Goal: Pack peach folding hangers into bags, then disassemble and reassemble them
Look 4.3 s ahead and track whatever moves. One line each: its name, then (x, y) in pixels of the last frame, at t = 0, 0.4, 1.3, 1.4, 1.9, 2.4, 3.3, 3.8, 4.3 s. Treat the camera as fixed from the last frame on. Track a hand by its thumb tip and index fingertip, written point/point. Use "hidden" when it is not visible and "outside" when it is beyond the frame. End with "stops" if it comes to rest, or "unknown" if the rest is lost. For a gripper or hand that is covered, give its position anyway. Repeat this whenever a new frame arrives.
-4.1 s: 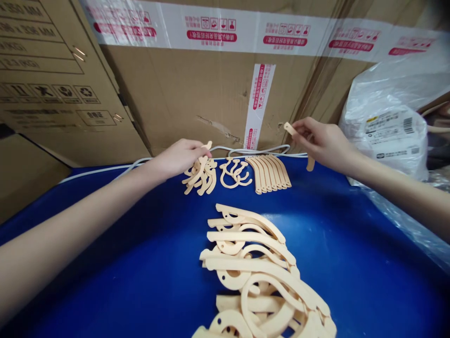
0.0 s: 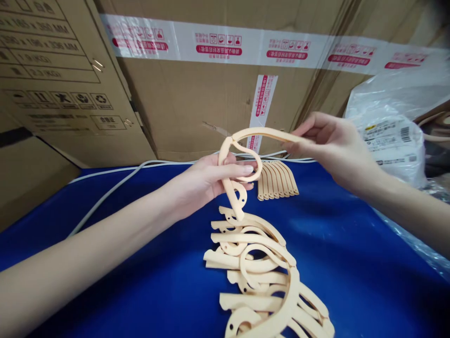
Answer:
peach folding hanger: (236, 164) (234, 177) (243, 172) (243, 173) (224, 156) (219, 158) (282, 152) (299, 174) (327, 173)
small peach hanger end piece: hidden hidden hidden hidden hidden hidden hidden (371, 241) (418, 214)
peach hanger hook: hidden hidden hidden hidden hidden hidden (244, 181) (248, 182) (234, 171)
peach folding hanger arm: (271, 134) (284, 172) (274, 170) (274, 171) (273, 172) (265, 179) hidden hidden hidden
left hand: (258, 172)/(245, 172) (249, 194)/(266, 176) (253, 180)/(258, 169) (253, 181)/(258, 170) (237, 169)/(245, 153) (232, 131)/(241, 149) (255, 141)/(237, 165) (253, 149)/(246, 170) (244, 162)/(236, 172)
right hand: (283, 148)/(294, 142) (263, 163)/(267, 165) (256, 160)/(258, 162) (257, 160)/(259, 162) (263, 152)/(267, 153) (262, 171)/(260, 165) (275, 146)/(269, 148) (274, 159)/(281, 166) (284, 140)/(277, 154)

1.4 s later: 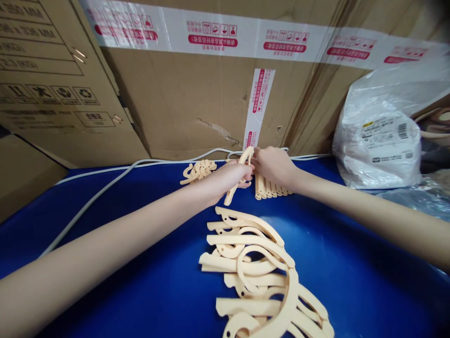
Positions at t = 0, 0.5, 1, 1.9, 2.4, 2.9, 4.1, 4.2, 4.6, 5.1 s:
peach folding hanger: (240, 172) (219, 154) (213, 157) (279, 150) (297, 173) (326, 171) (284, 152) (291, 144) (283, 174) (280, 178)
small peach hanger end piece: hidden hidden hidden hidden (372, 243) (422, 214) (219, 146) (209, 166) (204, 177) hidden
peach hanger hook: hidden hidden hidden (239, 181) (244, 182) (230, 170) (232, 175) stops
peach folding hanger arm: (271, 169) (270, 170) (262, 177) hidden hidden hidden hidden hidden hidden hidden
left hand: (249, 181)/(254, 169) (232, 168)/(241, 151) (226, 129)/(236, 147) (250, 139)/(231, 164) (249, 147)/(241, 170) (240, 161)/(232, 172) (232, 132)/(225, 151) (218, 140)/(217, 159) (222, 172)/(219, 158) (216, 185)/(216, 167)
right hand: (253, 159)/(256, 161) (260, 150)/(264, 151) (259, 169)/(257, 163) (272, 144)/(266, 146) (271, 158)/(278, 165) (281, 138)/(274, 152) (267, 132)/(265, 149) (279, 126)/(277, 140) (276, 173)/(273, 176) (273, 185)/(264, 186)

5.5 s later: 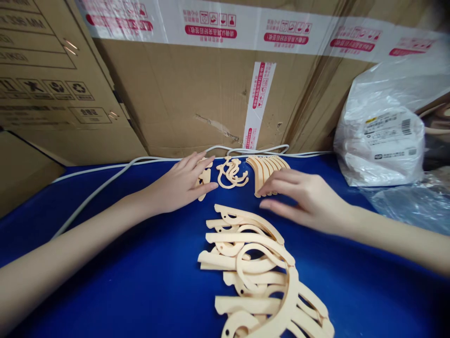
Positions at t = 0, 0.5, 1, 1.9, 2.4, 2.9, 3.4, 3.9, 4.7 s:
peach folding hanger: (247, 250) (252, 238) (253, 237) (357, 208) (348, 210) (284, 174) (223, 163) (221, 189) (240, 178)
small peach hanger end piece: hidden hidden hidden (210, 173) (181, 181) (177, 186) hidden hidden hidden
peach folding hanger arm: hidden hidden hidden hidden hidden hidden (261, 141) (273, 169) (275, 168)
left hand: (217, 184)/(213, 158) (237, 196)/(231, 189) (238, 203)/(231, 191) (216, 141)/(202, 158) (189, 165)/(174, 167) (205, 137)/(207, 167) (242, 182)/(251, 159) (237, 198)/(238, 182) (258, 178)/(262, 172)
right hand: (263, 203)/(259, 199) (241, 229)/(243, 218) (248, 230)/(243, 223) (269, 143)/(268, 167) (292, 124)/(273, 126) (293, 117)/(294, 118) (265, 153)/(269, 147) (262, 161)/(263, 176) (266, 158)/(264, 158)

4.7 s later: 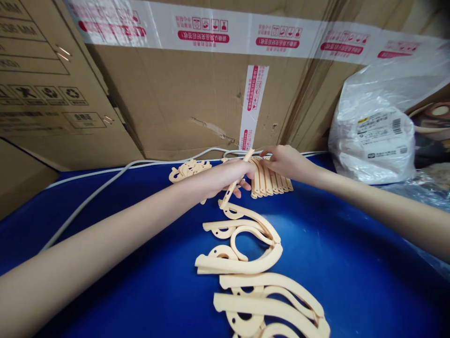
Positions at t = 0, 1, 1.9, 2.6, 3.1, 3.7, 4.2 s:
peach folding hanger: (236, 180) (243, 164) (313, 159) (266, 151) (275, 160) (279, 173) (278, 175)
small peach hanger end piece: hidden hidden (386, 215) (228, 170) (210, 137) (178, 182) (178, 185)
left hand: (253, 180)/(257, 173) (259, 127)/(252, 152) (225, 159)/(218, 173) (240, 157)/(249, 167) (211, 146)/(215, 153) (190, 172)/(178, 173) (187, 161)/(176, 155)
right hand: (262, 160)/(260, 160) (255, 139)/(257, 161) (279, 126)/(265, 139) (255, 147)/(253, 146) (255, 137)/(259, 156) (279, 171)/(279, 172) (282, 185)/(275, 185)

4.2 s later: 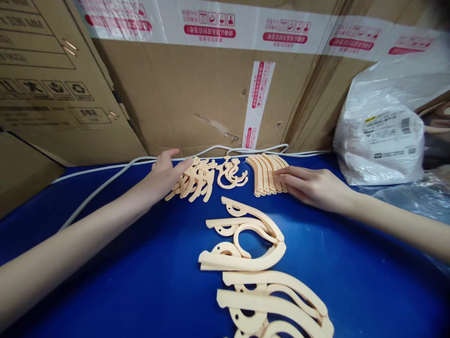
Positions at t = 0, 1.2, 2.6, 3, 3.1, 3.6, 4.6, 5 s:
peach folding hanger: (254, 214) (256, 218) (366, 202) (363, 207) (362, 207) (208, 170) (242, 174) (246, 175)
small peach hanger end piece: hidden hidden (183, 176) (172, 178) (168, 181) hidden hidden hidden
peach folding hanger arm: hidden hidden hidden hidden hidden (261, 140) (289, 163) (289, 170)
left hand: (190, 158)/(180, 152) (231, 201)/(224, 185) (187, 157)/(173, 170) (180, 166)/(169, 168) (181, 165)/(167, 165) (237, 187)/(237, 178) (256, 174)/(256, 163) (260, 176)/(261, 164)
right hand: (286, 184)/(278, 183) (247, 216)/(241, 202) (271, 138)/(253, 165) (274, 139)/(255, 147) (279, 136)/(260, 138) (270, 149)/(282, 143) (280, 148)/(280, 154) (275, 154)/(273, 157)

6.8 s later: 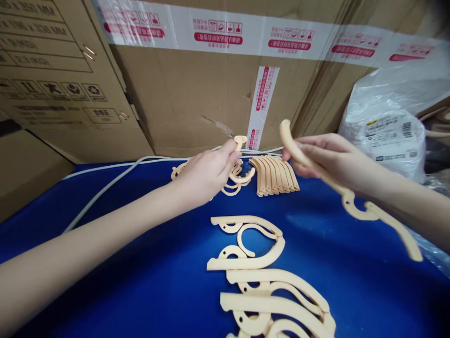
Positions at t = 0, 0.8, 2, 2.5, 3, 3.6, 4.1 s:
peach folding hanger: hidden (285, 144) (302, 145) (291, 173) stops
small peach hanger end piece: hidden (257, 184) (185, 175) (186, 177) (173, 178) stops
peach hanger hook: (238, 167) hidden (231, 178) stops
left hand: (240, 158)/(237, 169) (256, 154)/(254, 170) (190, 162)/(180, 168) (200, 162)/(190, 158) (259, 196)/(258, 186) (258, 198)/(258, 185) (227, 222)/(229, 217)

